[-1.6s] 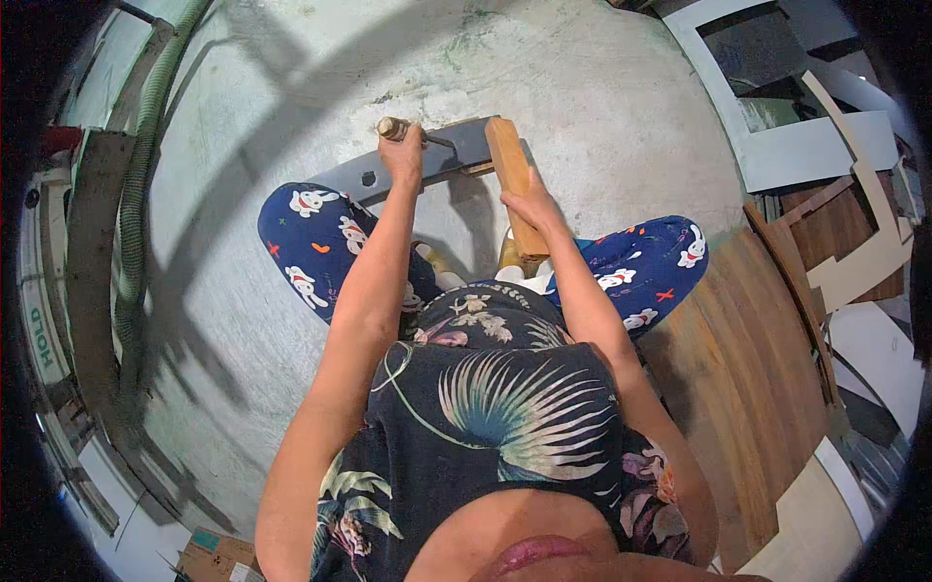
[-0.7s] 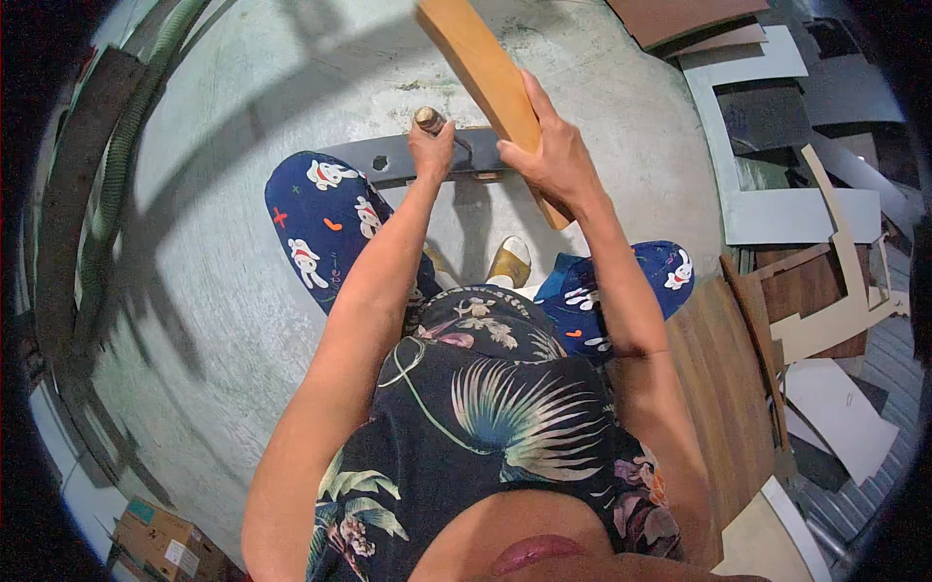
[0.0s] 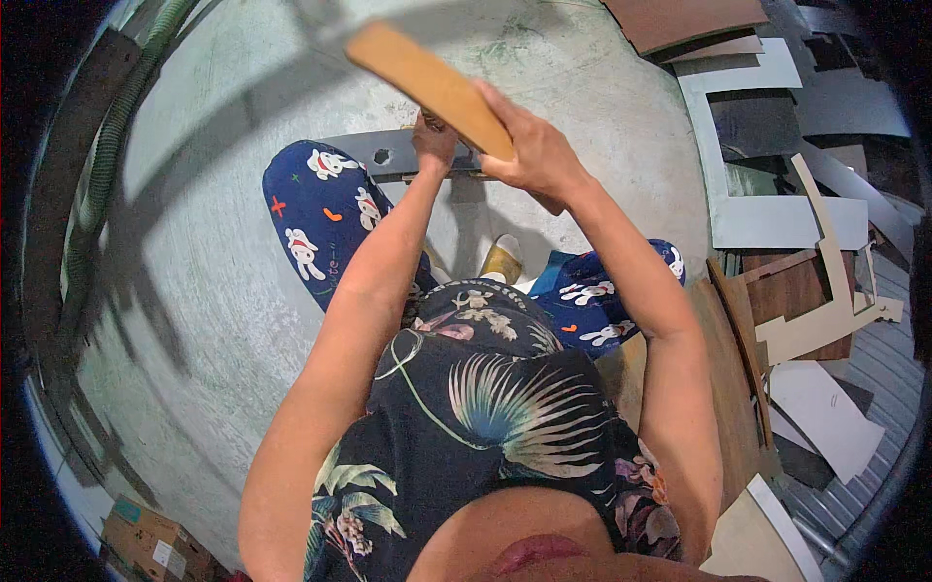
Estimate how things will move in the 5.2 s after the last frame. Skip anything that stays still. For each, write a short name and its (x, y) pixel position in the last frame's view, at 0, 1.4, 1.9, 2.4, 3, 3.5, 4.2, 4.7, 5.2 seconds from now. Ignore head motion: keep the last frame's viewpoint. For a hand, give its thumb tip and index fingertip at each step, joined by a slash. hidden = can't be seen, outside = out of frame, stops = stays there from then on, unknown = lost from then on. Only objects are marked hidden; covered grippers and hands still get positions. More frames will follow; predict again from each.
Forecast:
wood-handled chisel: (433, 124) (521, 153) (531, 157) (521, 153) (520, 151) (519, 144) (515, 145) (514, 138) (439, 80)
long wooden block: (451, 105) (535, 200) (533, 218) (531, 214) (531, 215) (535, 212) (582, 172) (589, 174) (537, 200)
left hand: (454, 117)/(442, 107) (525, 164)/(527, 143) (540, 171)/(545, 150) (526, 157)/(530, 144) (525, 154)/(530, 143) (528, 151)/(528, 135) (524, 151)/(525, 135) (525, 146)/(522, 128) (448, 86)/(433, 68)
right hand: (488, 158)/(485, 79) (519, 192)/(527, 181) (523, 205)/(532, 189) (516, 202)/(518, 190) (516, 201)/(521, 191) (520, 202)/(528, 192) (554, 197)/(605, 170) (559, 195)/(600, 177) (525, 205)/(544, 188)

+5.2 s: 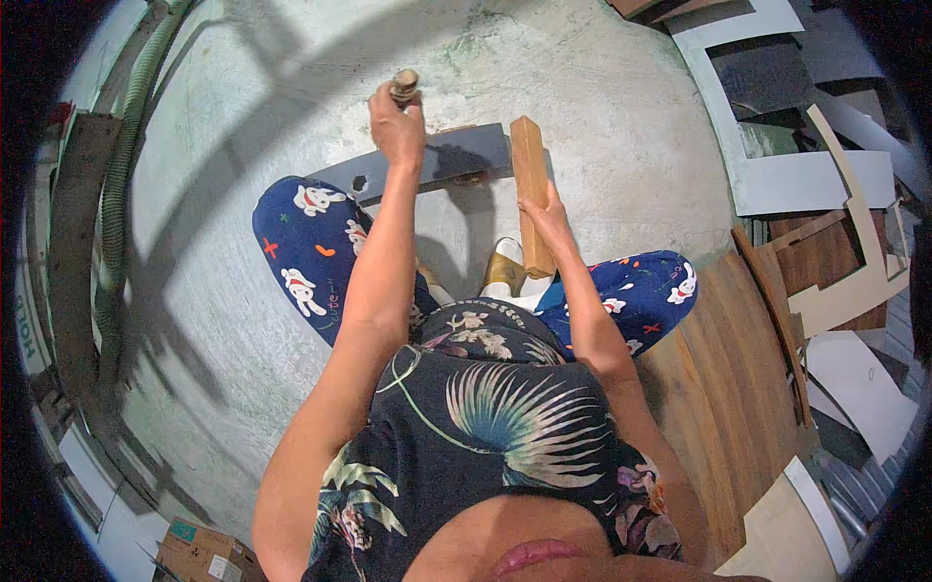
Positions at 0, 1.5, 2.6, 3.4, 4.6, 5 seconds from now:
wood-handled chisel: (403, 93) (273, 157) (289, 102) (485, 102) (505, 98) (504, 95)
left hand: (414, 98)/(394, 83) (282, 158)/(273, 158) (309, 99)/(293, 101) (501, 111)/(484, 97) (516, 109)/(500, 91) (519, 109)/(498, 92)

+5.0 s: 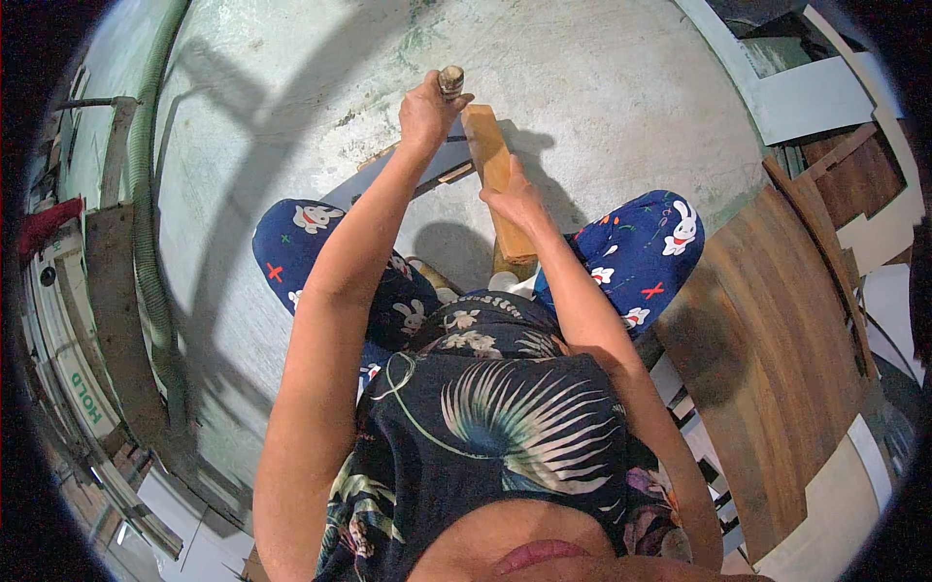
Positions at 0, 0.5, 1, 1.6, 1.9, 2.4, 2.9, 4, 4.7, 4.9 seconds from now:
long wooden block: (498, 180) (496, 183) (501, 186) (504, 173) (505, 171) (498, 169) (499, 174) (497, 168) outside hidden
right hand: (481, 195)/(519, 156) (480, 201)/(517, 160) (481, 199)/(516, 153) (486, 192)/(519, 145) (489, 195)/(521, 144) (481, 192)/(513, 144) (483, 193)/(514, 147) (482, 191)/(516, 144) outside outside

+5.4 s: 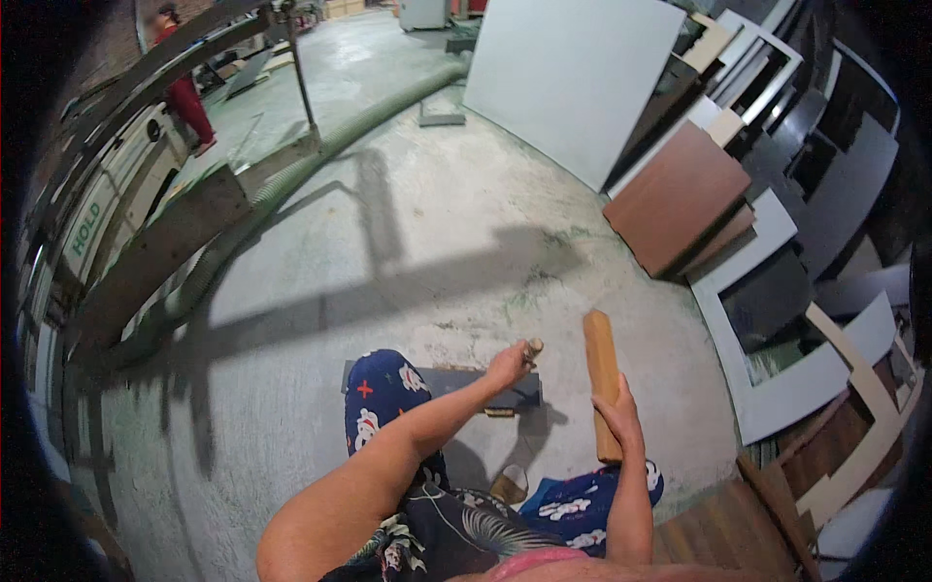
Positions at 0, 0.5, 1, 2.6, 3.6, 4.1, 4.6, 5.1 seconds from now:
long wooden block: (604, 384) (579, 409) (571, 422) (585, 368) (573, 415) (580, 407) (450, 387) (462, 379)
right hand: (600, 398)/(620, 372) (573, 426)/(594, 396) (564, 438)/(582, 405) (577, 397)/(610, 357) (564, 431)/(583, 411) (572, 424)/(592, 396) (490, 427)/(495, 374) (493, 417)/(494, 368)

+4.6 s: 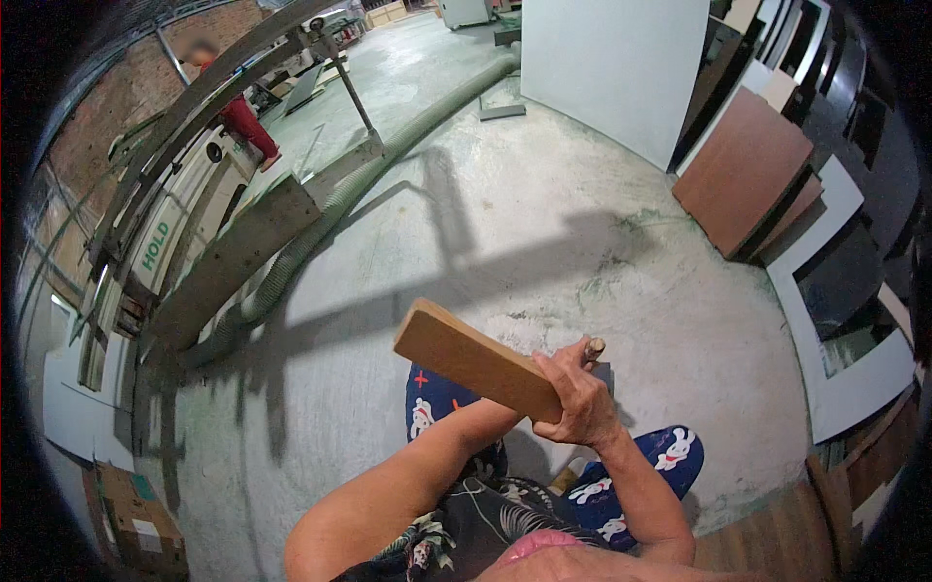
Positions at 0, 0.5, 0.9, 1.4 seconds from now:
long wooden block: (498, 371) (513, 364) (505, 367) (515, 357)

